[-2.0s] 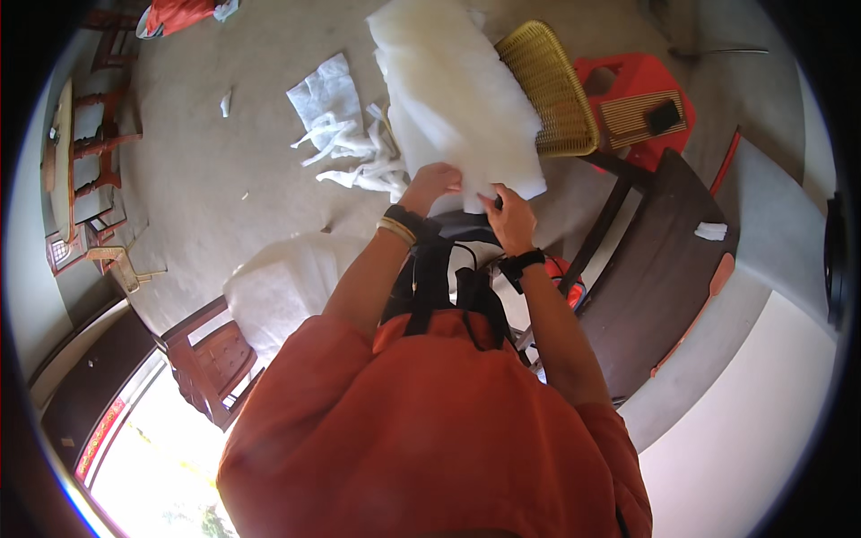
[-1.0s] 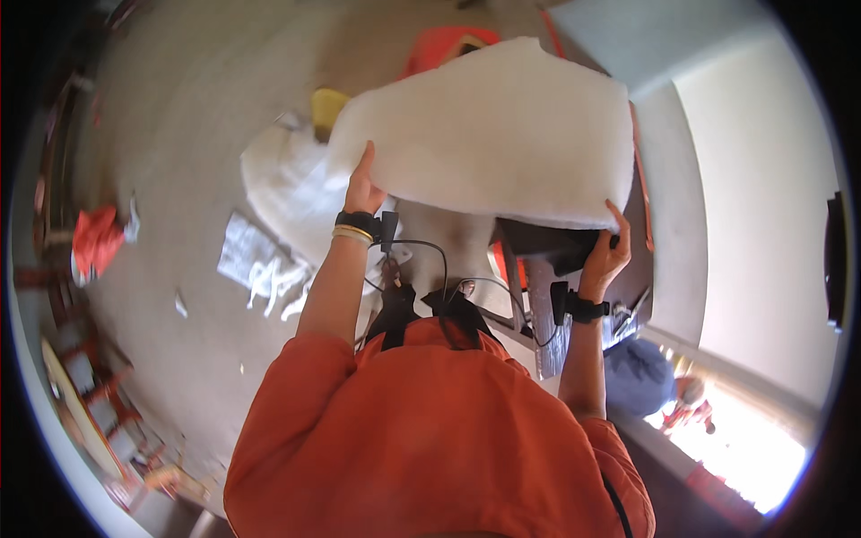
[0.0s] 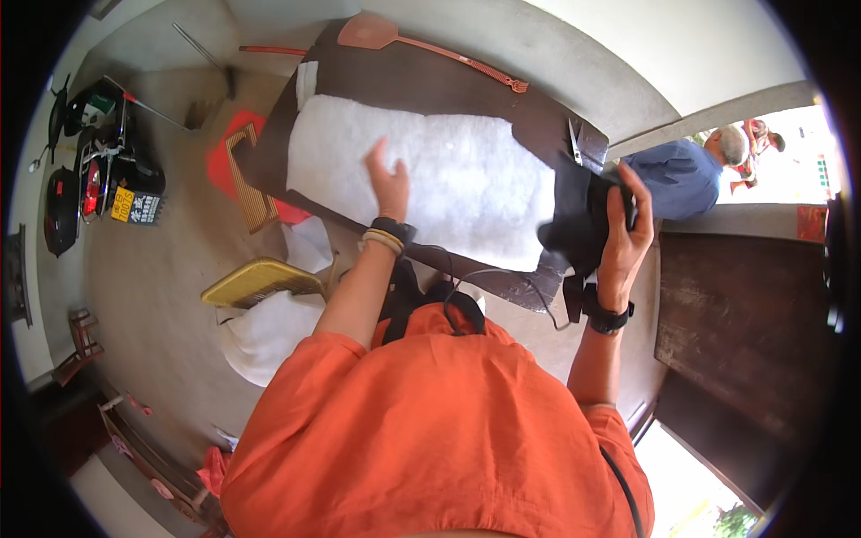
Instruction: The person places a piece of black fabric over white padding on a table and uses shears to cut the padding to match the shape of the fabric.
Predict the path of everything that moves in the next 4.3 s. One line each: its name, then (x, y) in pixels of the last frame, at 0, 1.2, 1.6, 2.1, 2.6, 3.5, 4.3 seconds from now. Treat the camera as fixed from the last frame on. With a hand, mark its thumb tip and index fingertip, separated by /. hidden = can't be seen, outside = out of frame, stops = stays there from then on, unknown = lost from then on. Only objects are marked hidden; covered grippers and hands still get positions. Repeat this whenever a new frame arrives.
black fabric piece: (581, 218) (447, 143) (412, 171) (409, 178) (416, 182) stops
small black thread snips: (627, 204) (550, 182) hidden hidden hidden hidden hidden
left hand: (403, 159)/(382, 136) (384, 144)/(348, 118) (377, 198)/(367, 195) (334, 191)/(334, 198) (328, 193)/(325, 198) (329, 191)/(325, 196) (317, 188)/(314, 192)
right hand: (619, 187)/(624, 165) (544, 189)/(555, 173) (516, 223)/(518, 225) (536, 230)/(538, 230) (535, 236)/(536, 239) (544, 229)/(545, 231) (543, 230)/(545, 232)

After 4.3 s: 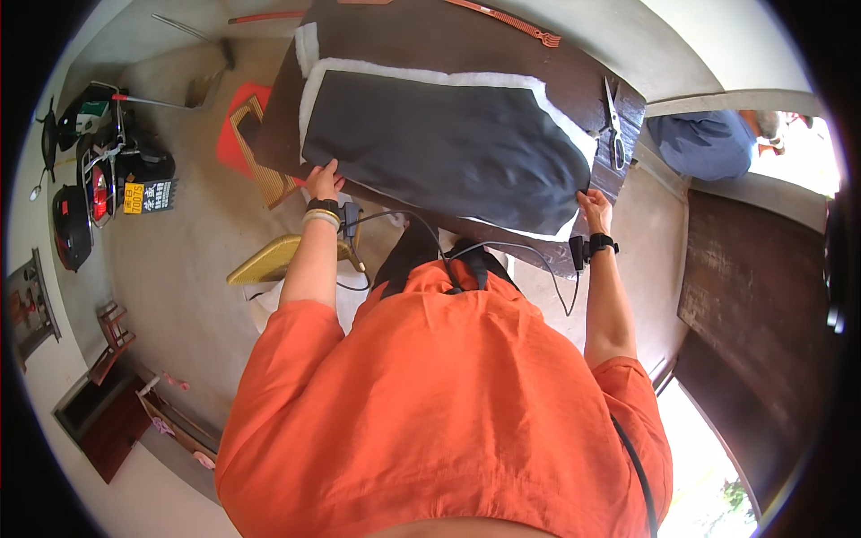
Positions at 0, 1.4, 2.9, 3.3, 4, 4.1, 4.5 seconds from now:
large metal shears: (613, 128) (613, 128) (610, 216) (595, 197) (595, 179) stops
left hand: (335, 155)/(333, 159) (487, 149)/(500, 139) (544, 186)/(562, 146) (542, 185)/(563, 145) (541, 184)/(546, 128) (543, 185)/(546, 127) (554, 180)/(547, 126)
right hand: (577, 191)/(579, 192) (612, 164)/(616, 159) (606, 239)/(603, 212) (589, 225)/(588, 194) (596, 200)/(590, 175) stops

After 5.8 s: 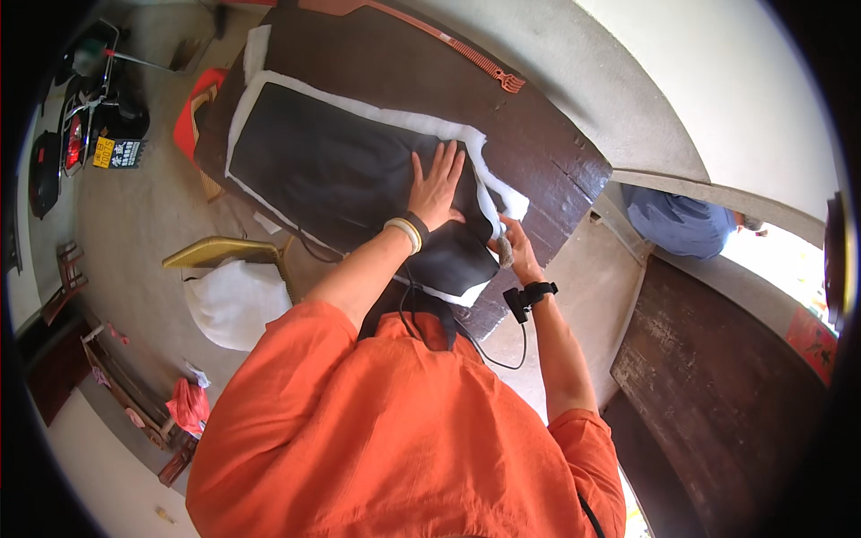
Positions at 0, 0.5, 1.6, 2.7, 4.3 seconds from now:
white padding sheet: (377, 114) (377, 114) (377, 114) (377, 114) (386, 258)
large metal shears: (495, 222) (485, 216) (526, 200) (534, 306) (505, 236)
right hand: (487, 241)/(497, 213) (472, 226)/(486, 201) (511, 218)/(529, 198) (525, 325)/(536, 302) (522, 240)/(499, 231)

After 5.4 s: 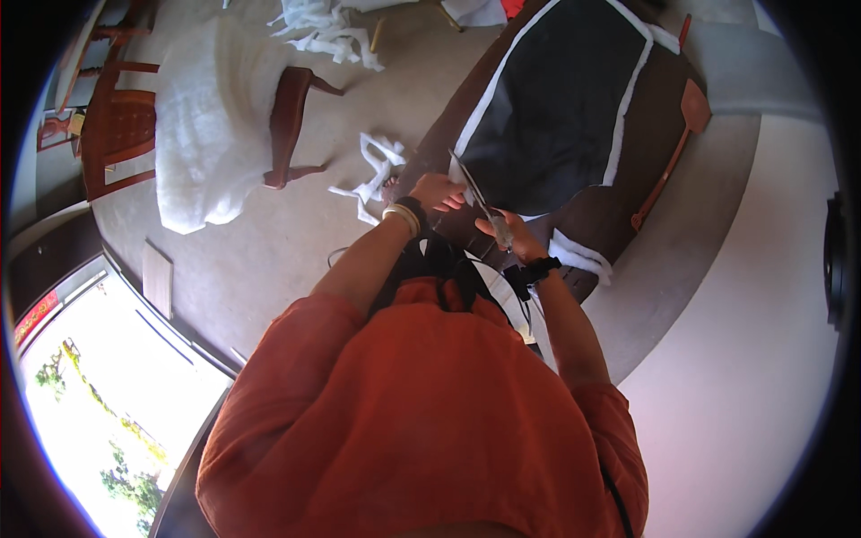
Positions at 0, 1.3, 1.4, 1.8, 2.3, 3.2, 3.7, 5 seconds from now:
white padding sheet: (488, 94) (508, 63) (508, 63) (508, 63) (508, 63) (526, 41) (510, 53) (485, 119)
black fabric piece: (554, 110) (554, 110) (554, 110) (554, 110) (554, 110) (560, 93) (559, 100) (556, 148)
large metal shears: (484, 208) (574, 294) (576, 288) (557, 229) (490, 214) (491, 107) (454, 73) (472, 56)
curved white padding strip: (581, 256) (571, 225) (566, 211) (385, 59) hidden hidden hidden hidden
left hand: (465, 183)/(459, 192) (548, 222)/(549, 217) (548, 209)/(549, 203) (366, 82)/(370, 77) (414, 52)/(433, 43) outside (580, 22)/(573, 18) (524, 70)/(514, 71)
right hand: (484, 223)/(482, 210) (557, 293)/(575, 287) (559, 289)/(577, 284) (540, 230)/(563, 225) (466, 207)/(490, 214) (471, 98)/(493, 111) (434, 61)/(453, 80) (455, 34)/(465, 57)

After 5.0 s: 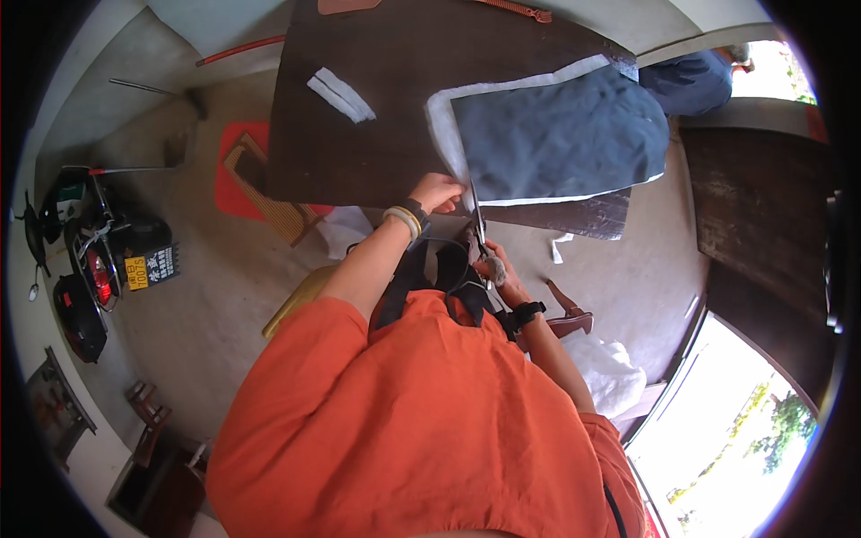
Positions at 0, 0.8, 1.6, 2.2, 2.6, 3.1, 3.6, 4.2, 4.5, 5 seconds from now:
white padding sheet: (538, 200) (537, 200) (538, 199) (537, 201) (536, 199) (543, 206) (544, 204) (542, 201) (537, 195) (515, 80)
large metal shears: (482, 235) (477, 230) (472, 224) (466, 207) (462, 206) (457, 189) (450, 175) (438, 161) (431, 147) (417, 158)
long white padding strip: hidden hidden hidden (433, 140) (433, 141) (431, 153) (430, 155) (422, 153) (416, 147) (376, 97)
left hand: (464, 183)/(462, 189) (465, 172)/(461, 183) (454, 177)/(453, 185) (452, 184)/(451, 189) (445, 148)/(437, 162) (443, 161)/(439, 171) (434, 163)/(432, 173) (427, 165)/(422, 175) (426, 168)/(417, 177) (367, 111)/(356, 110)
right hand: (476, 262)/(480, 239) (472, 248)/(478, 233) (469, 242)/(472, 228) (459, 218)/(467, 206) (454, 223)/(463, 212) (447, 203)/(456, 197) (447, 188)/(449, 184) (434, 175)/(438, 171) (425, 151)/(432, 154) (411, 176)/(425, 159)

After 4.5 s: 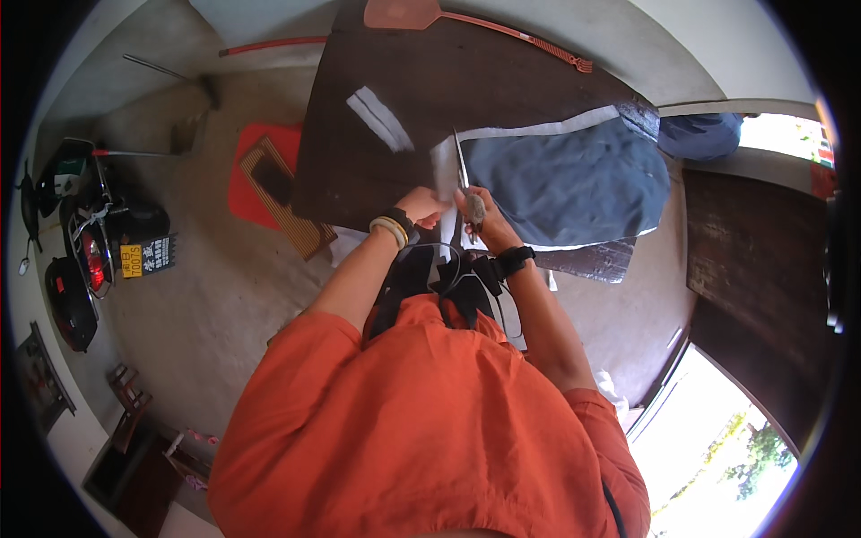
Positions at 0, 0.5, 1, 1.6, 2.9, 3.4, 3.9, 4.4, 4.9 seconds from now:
white padding sheet: (558, 246) (555, 134) (555, 134) (555, 134) (555, 134) (562, 247) (552, 253) (540, 245) (542, 388)
black fabric piece: (568, 184) (568, 184) (568, 184) (568, 184) (568, 184) (569, 185) (554, 189) (546, 187) (604, 333)
large metal shears: (467, 188) (453, 198) (521, 214) (569, 215) (663, 202) (646, 107) (616, 124) (629, 141) (629, 141)
long white padding strip: (445, 179) (412, 122) (351, 103) (373, 281) hidden hidden hidden hidden hidden
short folded white padding scrap: (381, 120) (381, 120) (363, 150) (427, 300) hidden hidden hidden hidden hidden
left hand: (452, 201)/(442, 209) (401, 136)/(390, 132) (340, 121)/(328, 118) (394, 300)/(373, 302) (523, 293)/(513, 289) (586, 221)/(577, 226) (574, 243)/(558, 249) (593, 235)/(584, 232) (614, 384)/(596, 377)
right hand: (461, 191)/(462, 191) (444, 213)/(456, 196) (509, 232)/(513, 210) (551, 217)/(543, 202) (647, 201)/(641, 177) (636, 124)/(629, 98) (609, 133)/(598, 112) (607, 184)/(586, 175) (622, 283)/(585, 280)

